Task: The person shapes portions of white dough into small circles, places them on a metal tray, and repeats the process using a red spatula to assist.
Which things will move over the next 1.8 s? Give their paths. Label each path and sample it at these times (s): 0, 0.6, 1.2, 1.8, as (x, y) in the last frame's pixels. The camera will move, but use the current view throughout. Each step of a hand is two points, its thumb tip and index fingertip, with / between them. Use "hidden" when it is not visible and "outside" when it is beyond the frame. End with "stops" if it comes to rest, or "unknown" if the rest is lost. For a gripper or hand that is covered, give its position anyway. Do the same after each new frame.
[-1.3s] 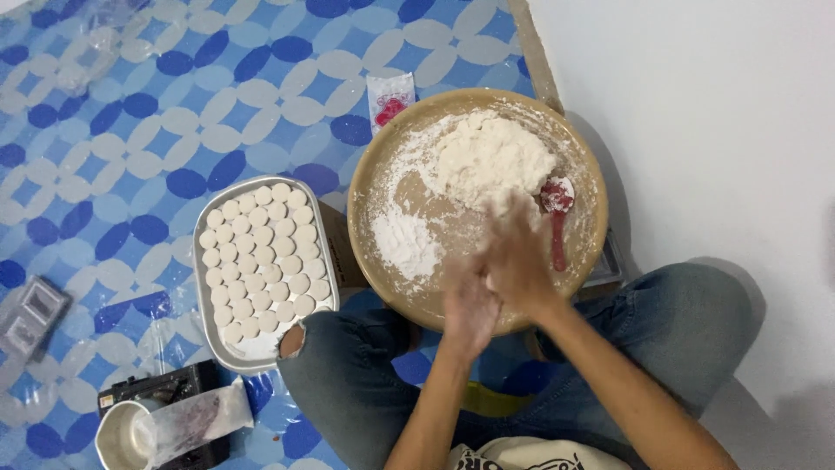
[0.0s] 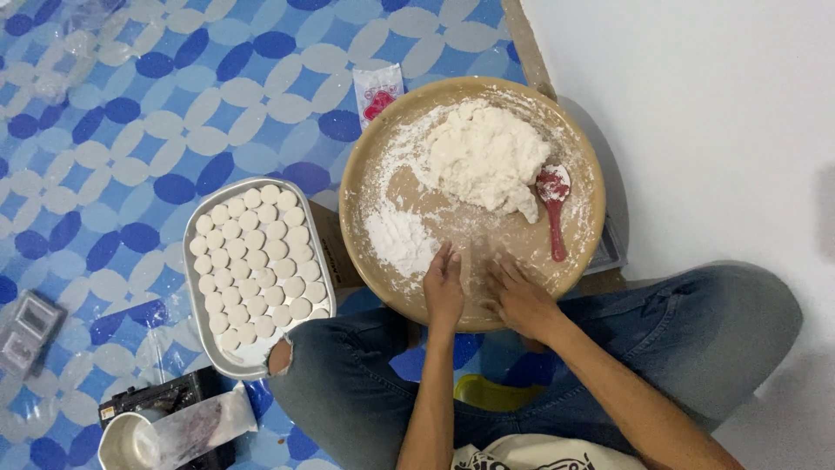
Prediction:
left hand: (456, 256)/(447, 242) (450, 255)/(445, 244) (454, 256)/(451, 245) (505, 312)/(503, 259)
right hand: (485, 296)/(485, 274) (482, 292)/(479, 261) (473, 264)/(482, 231) (516, 282)/(507, 260)

